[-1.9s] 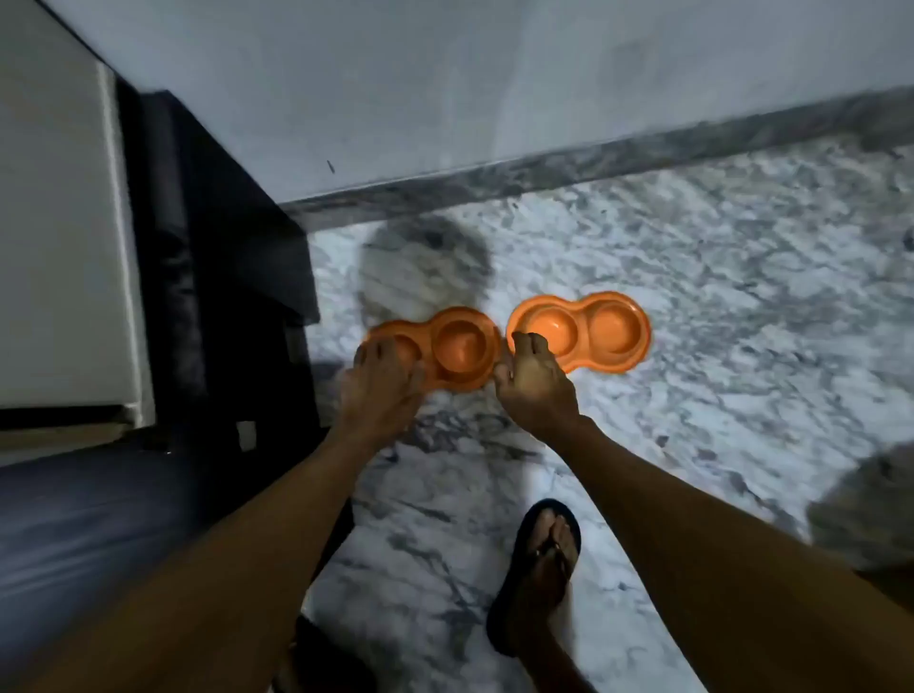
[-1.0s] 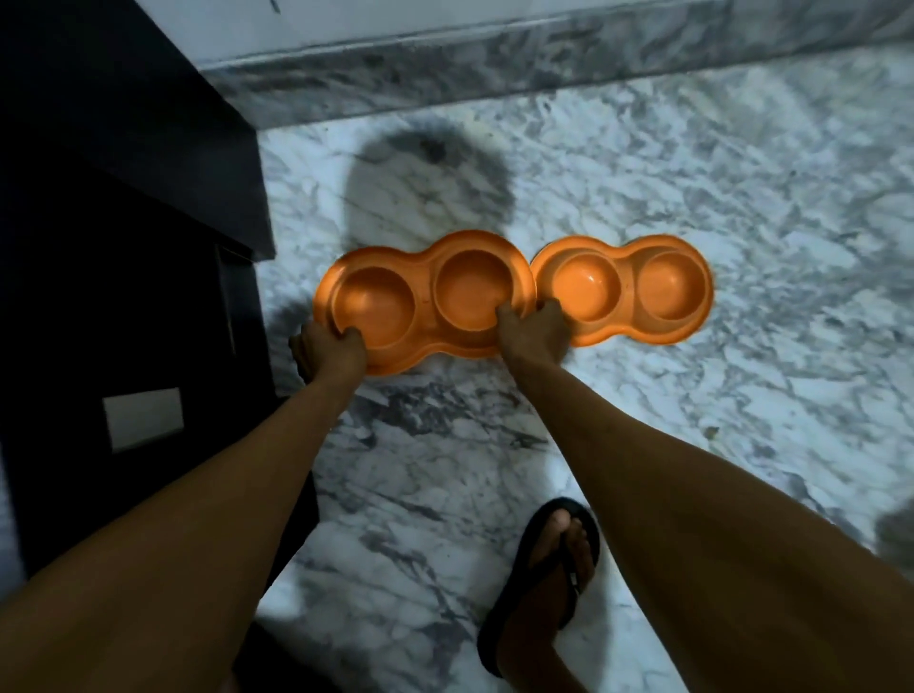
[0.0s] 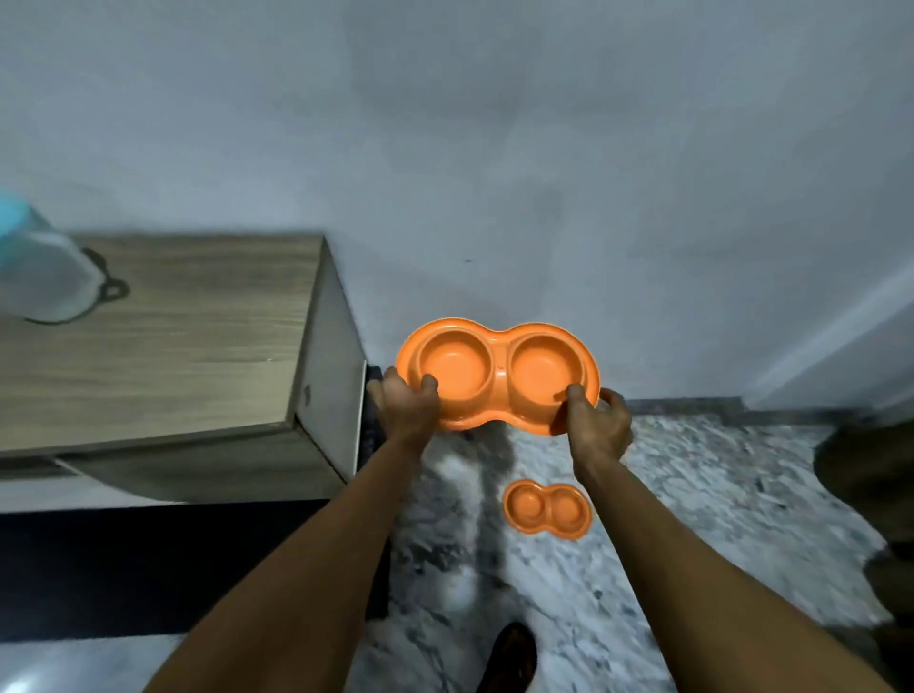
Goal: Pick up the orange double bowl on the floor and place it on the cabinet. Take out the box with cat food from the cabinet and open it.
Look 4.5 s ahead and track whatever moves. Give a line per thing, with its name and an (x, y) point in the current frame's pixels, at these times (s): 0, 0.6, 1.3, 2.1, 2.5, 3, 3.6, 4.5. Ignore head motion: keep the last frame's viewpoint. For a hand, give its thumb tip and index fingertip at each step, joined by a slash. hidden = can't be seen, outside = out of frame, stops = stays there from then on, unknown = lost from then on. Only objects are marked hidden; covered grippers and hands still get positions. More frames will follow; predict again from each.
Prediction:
orange double bowl: (498, 374) (79, 392) outside outside stops
left hand: (431, 371)/(414, 384) outside outside outside outside outside outside outside
right hand: (575, 381)/(594, 387) (177, 386)/(259, 378) outside outside outside outside outside outside

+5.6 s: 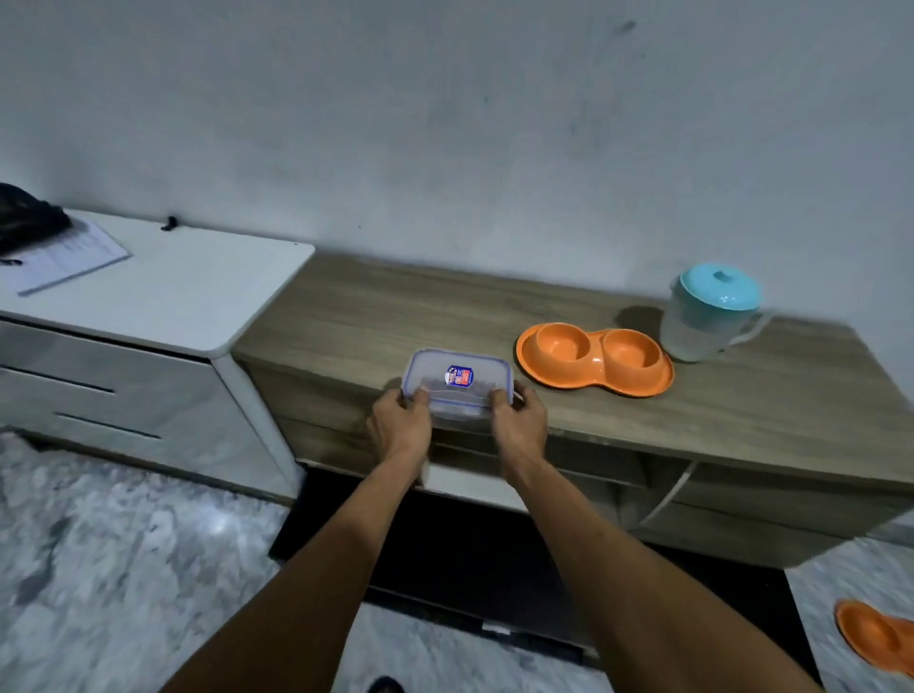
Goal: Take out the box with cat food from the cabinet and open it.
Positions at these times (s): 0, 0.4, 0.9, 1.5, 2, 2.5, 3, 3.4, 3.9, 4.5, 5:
clear plastic cat food box: (458, 404) (460, 334) (461, 328) (460, 335) (458, 334) (454, 332) (455, 335) (454, 333) (449, 322) (455, 318) (456, 318)
clip-on box lid with sticker: (458, 377) (461, 314) (463, 315) (462, 324) (461, 322) (456, 323) (458, 325) (457, 324) (458, 318) (460, 311) (473, 271)
left hand: (425, 385)/(423, 402) (433, 320)/(430, 330) (438, 319)/(433, 331) (432, 281)/(428, 308) (428, 283)/(424, 305) (457, 325)/(439, 329) (454, 328)/(438, 331) (451, 326)/(434, 323) (429, 316)/(429, 317) (419, 308)/(428, 322) (421, 315)/(429, 319)
right hand: (496, 386)/(502, 380) (488, 321)/(495, 320) (499, 319)/(500, 323) (506, 301)/(500, 318) (504, 300)/(505, 317) (455, 288)/(465, 302) (451, 289)/(462, 306) (450, 286)/(459, 307) (490, 310)/(495, 328) (495, 308)/(496, 314) (503, 265)/(506, 265)

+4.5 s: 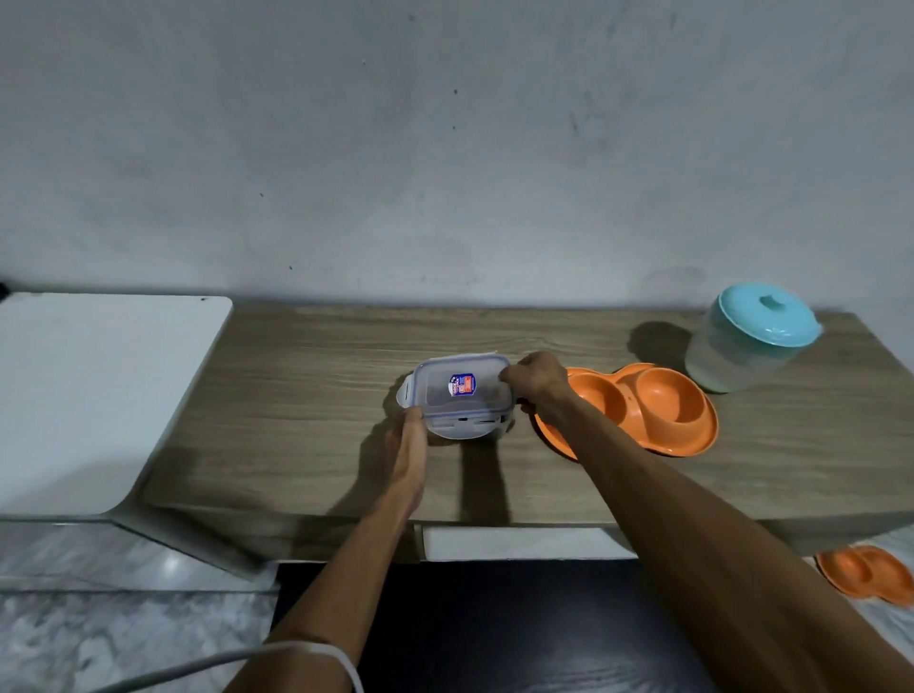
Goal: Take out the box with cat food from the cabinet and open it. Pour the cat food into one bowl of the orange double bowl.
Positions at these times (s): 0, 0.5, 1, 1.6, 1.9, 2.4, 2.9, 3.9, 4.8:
clear plastic cat food box: (463, 406) (461, 401) (460, 400) (460, 403) (494, 387) (660, 358) (667, 364) (655, 365) (673, 358)
clip-on box lid with sticker: (461, 387) (461, 322) (457, 343) stops
left hand: (414, 406)/(424, 413) (416, 409)/(424, 407) (420, 405)/(429, 405) (416, 411)/(427, 425) (417, 406)/(432, 431) (578, 436)/(554, 397) (576, 447)/(549, 400) stops
right hand: (505, 376)/(509, 384) (498, 308)/(504, 310) (496, 339)/(496, 334) (497, 390)/(503, 406) (536, 373)/(533, 379) (688, 342)/(706, 344) (670, 357)/(705, 368) (650, 371)/(685, 366) (705, 351)/(723, 350)

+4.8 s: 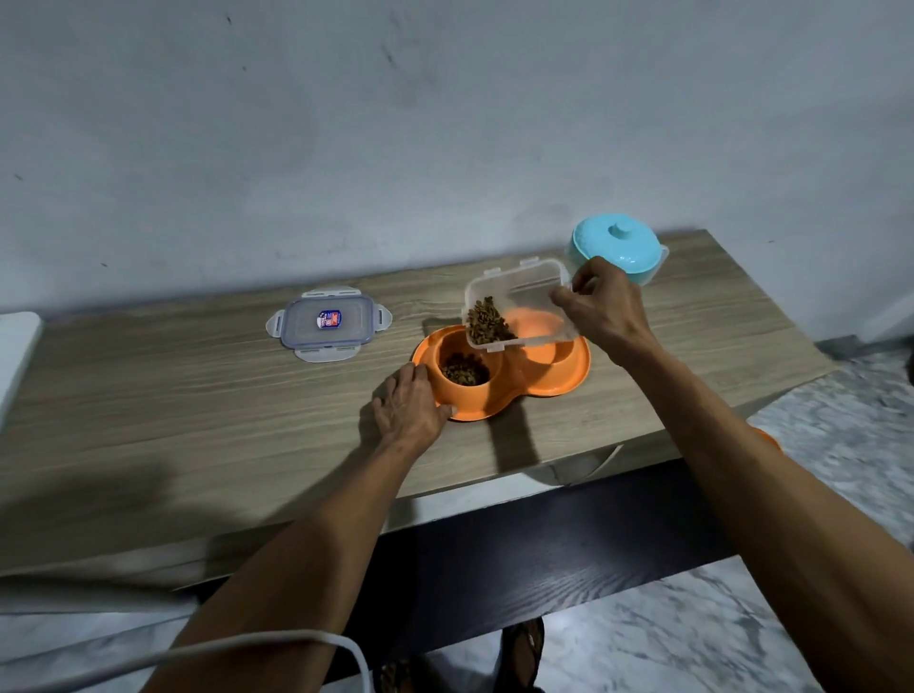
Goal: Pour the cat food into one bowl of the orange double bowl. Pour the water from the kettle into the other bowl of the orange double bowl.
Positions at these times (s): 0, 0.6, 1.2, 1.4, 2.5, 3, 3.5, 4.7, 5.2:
clear plastic cat food box: (520, 304) (455, 278) (439, 292) stops
clear pitcher with blue lid: (615, 256) (615, 256) (615, 256) (615, 256) (606, 268) (612, 277) (619, 278) (631, 282) (628, 282)
left hand: (456, 408)/(428, 369) (455, 407)/(420, 360) (452, 406)/(416, 359) (464, 400)/(424, 348) (556, 368)/(505, 323) stops
right hand: (553, 291)/(570, 288) (493, 263)/(496, 262) (473, 274)/(477, 280) (490, 254)/(491, 257) (644, 236)/(638, 254) (646, 241)/(652, 250) (654, 230)/(663, 245) stops

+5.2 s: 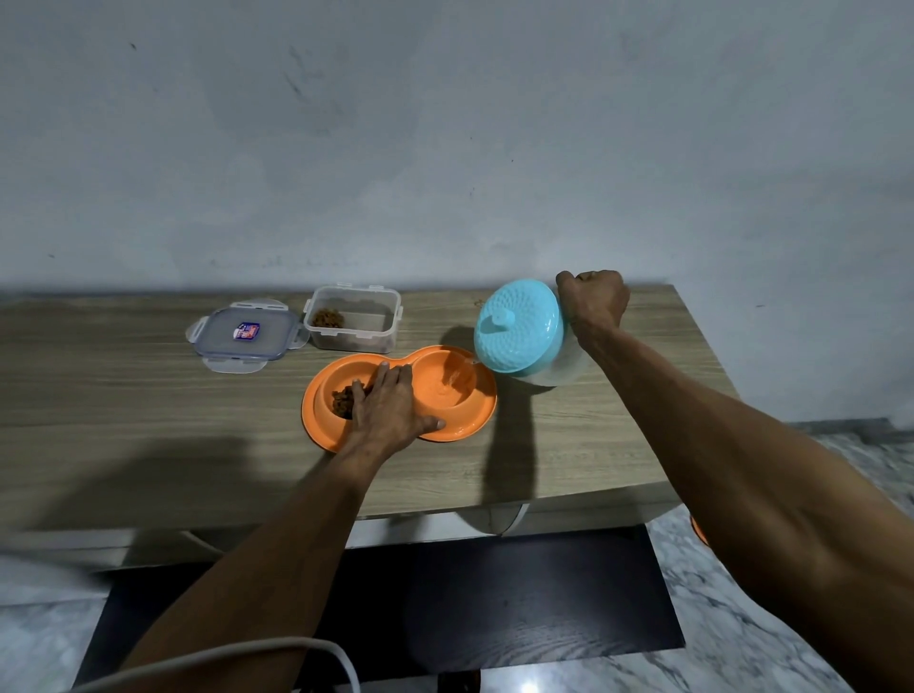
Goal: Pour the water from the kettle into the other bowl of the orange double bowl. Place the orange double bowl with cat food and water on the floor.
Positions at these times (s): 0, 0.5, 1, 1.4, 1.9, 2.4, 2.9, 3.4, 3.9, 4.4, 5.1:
orange double bowl: (400, 396) (400, 396) (400, 396) (400, 396) (400, 396) (400, 396) (400, 396) (400, 396) (400, 396) (399, 398) (507, 461)
clear pitcher with blue lid: (530, 333) (529, 331) (528, 328) (527, 327) (525, 329) (522, 328) (531, 315) (539, 316) (530, 323) stops
left hand: (444, 419)/(407, 359) (445, 419)/(408, 359) (445, 419)/(409, 358) (445, 420)/(409, 359) (445, 418)/(409, 358) (445, 419)/(410, 360) (443, 417)/(409, 359) (444, 417)/(408, 359) (398, 390)/(355, 366) (339, 399)/(305, 408) (446, 442)/(418, 452)
right hand: (568, 281)/(572, 301) (563, 279)/(570, 299) (561, 276)/(570, 295) (561, 276)/(571, 295) (559, 277)/(569, 297) (562, 283)/(572, 296) (571, 296)/(574, 301) (587, 291)/(582, 305) (561, 361)/(565, 374) (465, 383)/(491, 397) (589, 470)/(617, 485)

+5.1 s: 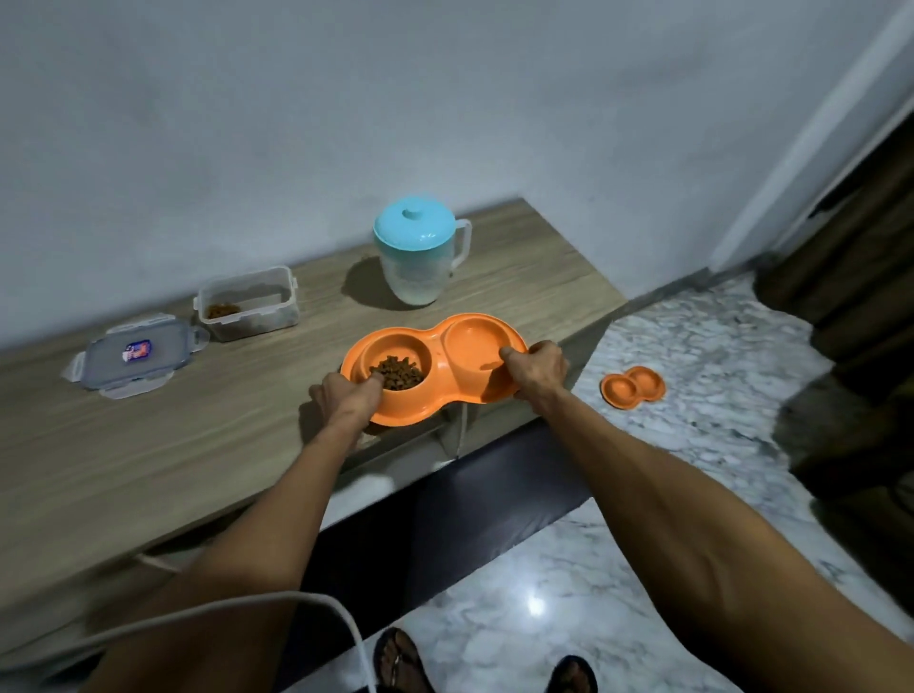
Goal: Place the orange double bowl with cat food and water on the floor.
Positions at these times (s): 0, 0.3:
orange double bowl: (436, 367) (562, 362)
left hand: (380, 369)/(358, 391) (503, 358)/(475, 375)
right hand: (500, 348)/(525, 354) (634, 348)/(649, 361)

